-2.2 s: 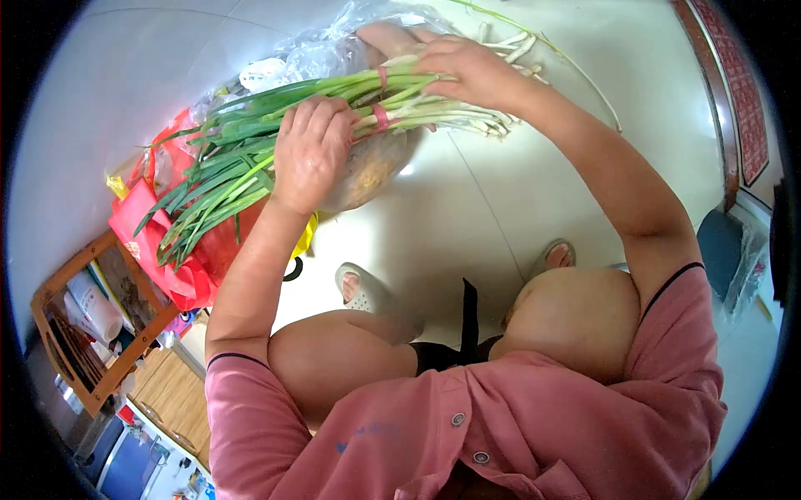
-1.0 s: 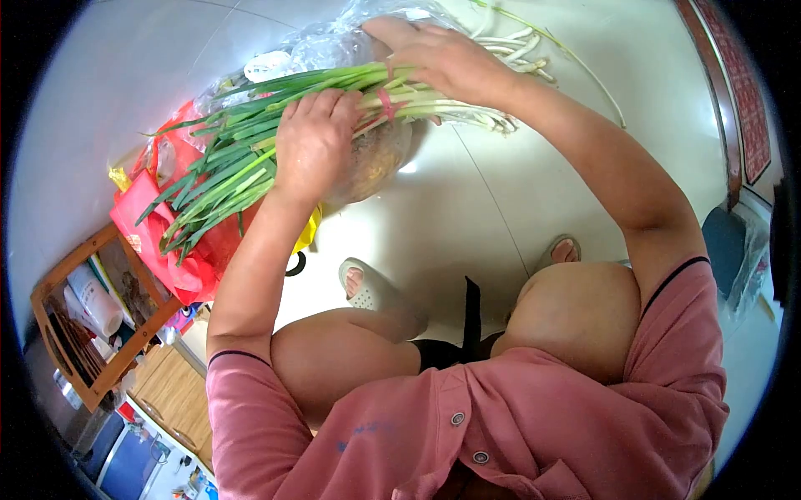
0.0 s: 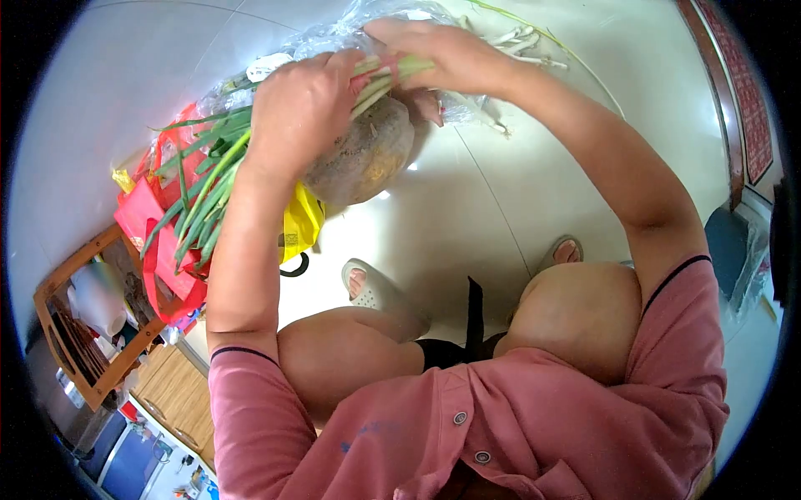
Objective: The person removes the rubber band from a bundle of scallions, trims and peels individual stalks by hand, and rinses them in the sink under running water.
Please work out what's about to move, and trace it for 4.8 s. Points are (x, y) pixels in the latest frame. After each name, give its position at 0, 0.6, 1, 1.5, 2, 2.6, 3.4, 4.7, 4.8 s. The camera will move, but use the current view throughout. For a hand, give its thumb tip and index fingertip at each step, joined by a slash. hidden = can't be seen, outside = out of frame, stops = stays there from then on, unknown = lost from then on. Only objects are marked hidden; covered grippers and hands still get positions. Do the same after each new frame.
bundle of scallions with red rubber bands: (354, 85) (343, 72) (344, 72) (347, 72) (348, 67) (354, 73) (348, 71) (276, 64) (275, 60)
thin single-leaf scallion: (558, 44) (558, 44) (558, 44) (558, 44) (558, 44) (558, 44) (558, 44) (522, 4) (518, 8)
thicker scallion with several leaves: hidden hidden hidden (411, 24) outside (475, 4) (475, 4) (513, 8) (511, 7)
left hand: (355, 86)/(351, 58) (341, 66)/(341, 59) (342, 54)/(340, 51) (338, 71)/(328, 50) (336, 62)/(325, 51) (340, 68)/(333, 64) (336, 76)/(337, 61) (252, 117)/(235, 75) (252, 110)/(237, 66)
right hand: (400, 73)/(381, 53) (405, 59)/(385, 40) (398, 49)/(386, 33) (466, 6)/(471, 12) outside (410, 72)/(411, 52) (424, 57)/(424, 45) (568, 51)/(573, 44) (566, 54)/(571, 48)

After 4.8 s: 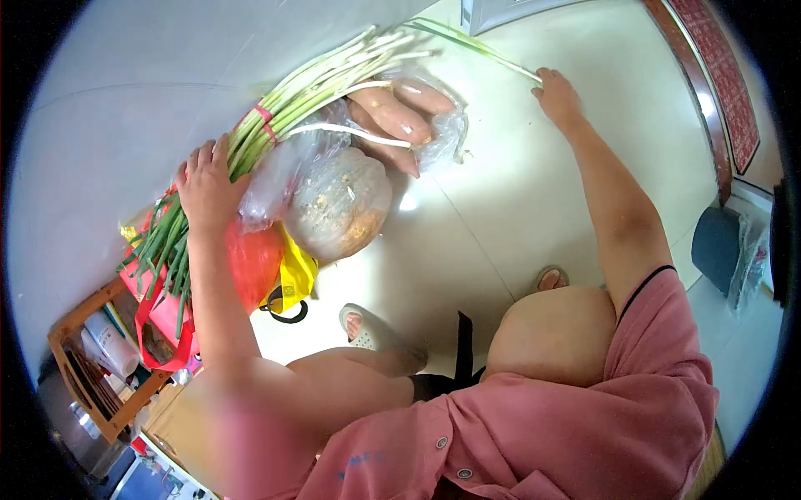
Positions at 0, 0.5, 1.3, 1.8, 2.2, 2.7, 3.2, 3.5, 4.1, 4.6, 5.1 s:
bundle of scallions with red rubber bands: (257, 132) (242, 137) (238, 148) (243, 142) (239, 140) (240, 137) (249, 134) (253, 131) (251, 139) stops
thin single-leaf scallion: (482, 47) (449, 98) (265, 128) (268, 125) (248, 135) (245, 140) (267, 134) (271, 134) (369, 174) (408, 197) (423, 313)
thicker scallion with several leaves: (476, 47) (426, 79) hidden hidden hidden hidden (323, 79) (383, 82) (378, 133) (375, 151) (381, 316)
left hand: (241, 177)/(224, 137) (309, 163)/(315, 135) (248, 167)/(240, 170) (259, 163)/(254, 168) (257, 158)/(256, 150) (260, 160)/(263, 150) (286, 141)/(281, 137) (284, 143)/(277, 137) (372, 196)/(371, 187) (394, 216)/(409, 218) (394, 360)/(386, 343)
right hand: (534, 87)/(540, 78) (468, 120)/(463, 122) (444, 146)/(441, 133) (407, 124)/(404, 117) (371, 132)/(357, 117) (356, 121)/(359, 113) (382, 133)/(374, 122) (459, 111)/(463, 114) (364, 145)/(362, 147) (396, 183)/(390, 174) (388, 319)/(391, 289)

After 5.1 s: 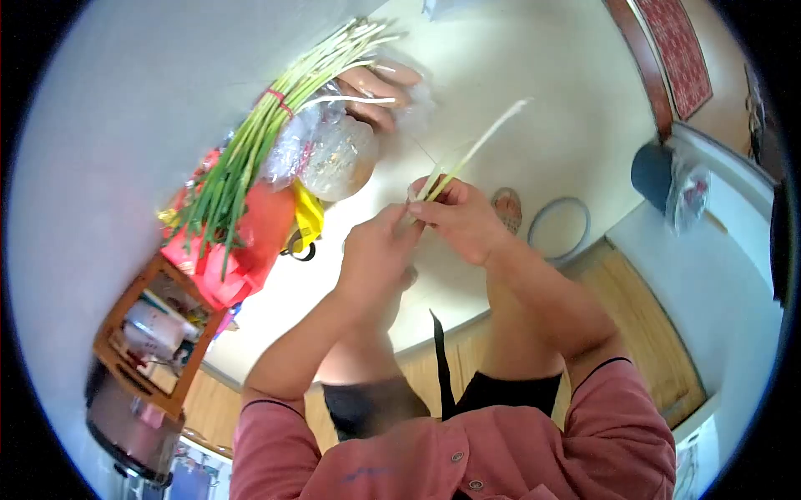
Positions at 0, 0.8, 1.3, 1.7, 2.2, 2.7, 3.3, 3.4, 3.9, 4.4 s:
thin single-leaf scallion: (429, 200) (707, 325) (697, 292) (707, 302) (723, 333) (640, 488) outside outside outside outside
thicker scallion with several leaves: (423, 192) (725, 336) (718, 295) (714, 300) (734, 333) (680, 490) outside outside outside outside
left hand: (418, 226)/(411, 222) (712, 349)/(706, 343) (726, 312)/(722, 301) (708, 318)/(704, 306) (719, 358)/(718, 340) outside/(619, 492) outside outside outside outside
right hand: (416, 204)/(410, 195) (721, 267)/(719, 272) (713, 223)/(710, 221) (710, 219)/(704, 217) (726, 249)/(721, 250) (699, 453)/(687, 441) outside outside outside outside

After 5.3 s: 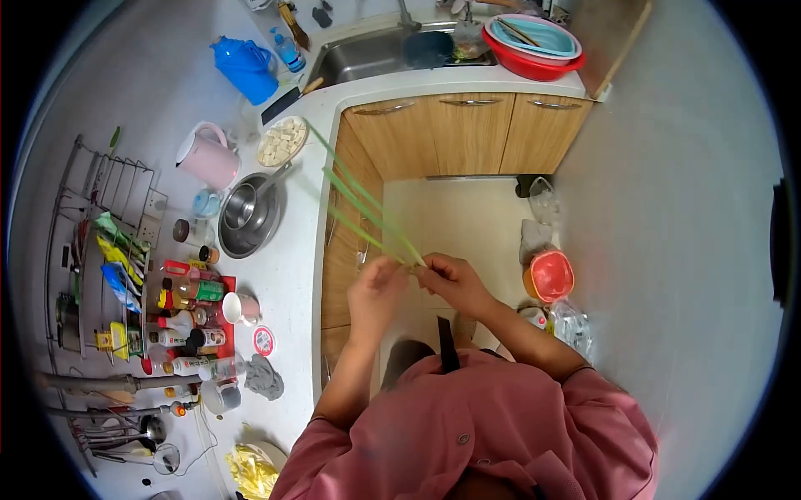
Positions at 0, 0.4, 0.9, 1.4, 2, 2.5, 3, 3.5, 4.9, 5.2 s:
thin single-leaf scallion: (382, 247) (341, 134) (290, 34) (300, 33) (298, 29) (292, 33) stops
thicker scallion with several leaves: (407, 246) (413, 109) outside (345, 14) (316, 20) (312, 24) (322, 17) (334, 15) (318, 19) (321, 21)
left hand: (399, 270)/(399, 264) (366, 143)/(366, 143) (299, 32)/(299, 31) (310, 32)/(309, 31) (308, 26)/(309, 24) (306, 26)/(305, 26) (302, 27)/(300, 26) (294, 32)/(293, 29) (303, 26)/(304, 27) (297, 29)/(298, 29)
right hand: (421, 275)/(418, 281) (415, 133)/(412, 141) (356, 0)/(354, 0) (348, 21)/(349, 24) (326, 20)/(325, 22) (323, 23)/(321, 26) (331, 20)/(330, 22) (337, 19)/(337, 21) (321, 23)/(321, 29) (323, 25)/(324, 30)

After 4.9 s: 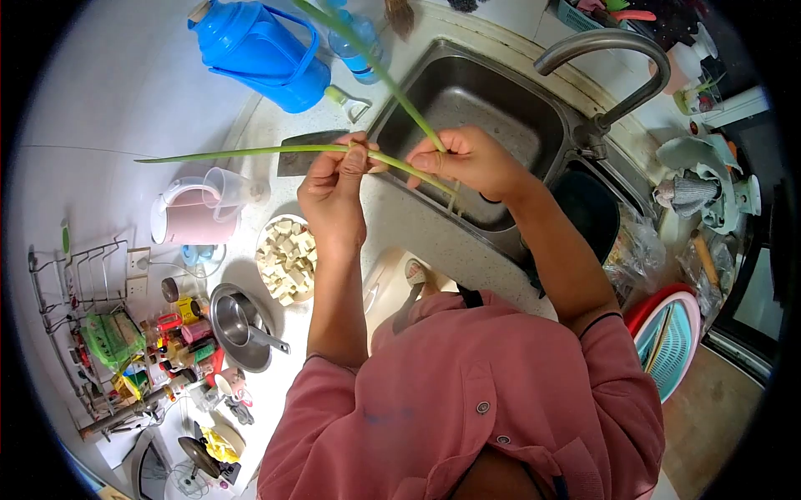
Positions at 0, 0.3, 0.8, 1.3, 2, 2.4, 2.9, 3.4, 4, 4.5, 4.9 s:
thin single-leaf scallion: (319, 147) (321, 150) (311, 154) (315, 142) (314, 157) (317, 158) (289, 153) (353, 130) (314, 140) (318, 143) (362, 134)
thicker scallion with several leaves: (419, 121) (429, 104) (517, 88) (413, 145) (427, 110) (446, 105) (504, 97) (382, 109) (430, 103) (497, 103) (422, 126)
left hand: (358, 150)/(365, 142) (340, 150)/(346, 137) (283, 159)/(289, 145) (312, 140)/(308, 122) (384, 147)/(391, 141) (395, 150)/(400, 145) (380, 151)/(386, 147) (453, 170)/(451, 156) (325, 140)/(338, 132) (310, 143)/(324, 124) (364, 140)/(374, 129)
right hand: (416, 160)/(410, 168) (427, 135)/(423, 144) (508, 109)/(511, 118) (428, 159)/(424, 153) (434, 143)/(433, 155) (434, 144)/(427, 153) (489, 116)/(490, 123) (387, 134)/(387, 142) (441, 133)/(443, 139) (500, 121)/(510, 129) (411, 169)/(409, 165)

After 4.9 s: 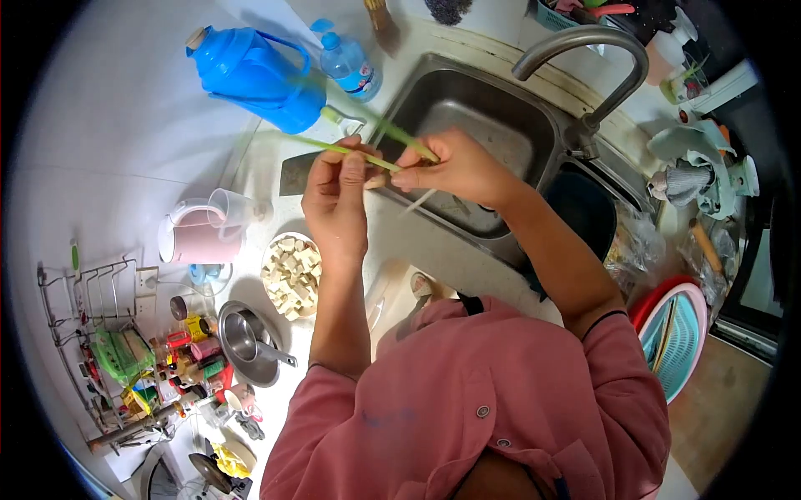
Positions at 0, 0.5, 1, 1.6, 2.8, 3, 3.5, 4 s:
thin single-leaf scallion: (350, 151) (330, 148) (314, 161) (317, 158) (307, 166) stops
thicker scallion with several leaves: (407, 140) (424, 119) (480, 95) (474, 123) (474, 133) (484, 123) (494, 117) (425, 159)
left hand: (352, 157)/(361, 146) (365, 162)/(373, 154) (292, 168)/(298, 151) (282, 168)/(291, 149) (299, 165)/(305, 148) (294, 168)/(298, 151) (297, 173)/(296, 152) (329, 166)/(327, 144)
right hand: (398, 181)/(397, 178) (407, 165)/(402, 175) (472, 127)/(470, 133) (474, 141)/(476, 131) (473, 167)/(471, 166) (481, 161)/(479, 160) (489, 153)/(487, 150) (443, 171)/(436, 161)

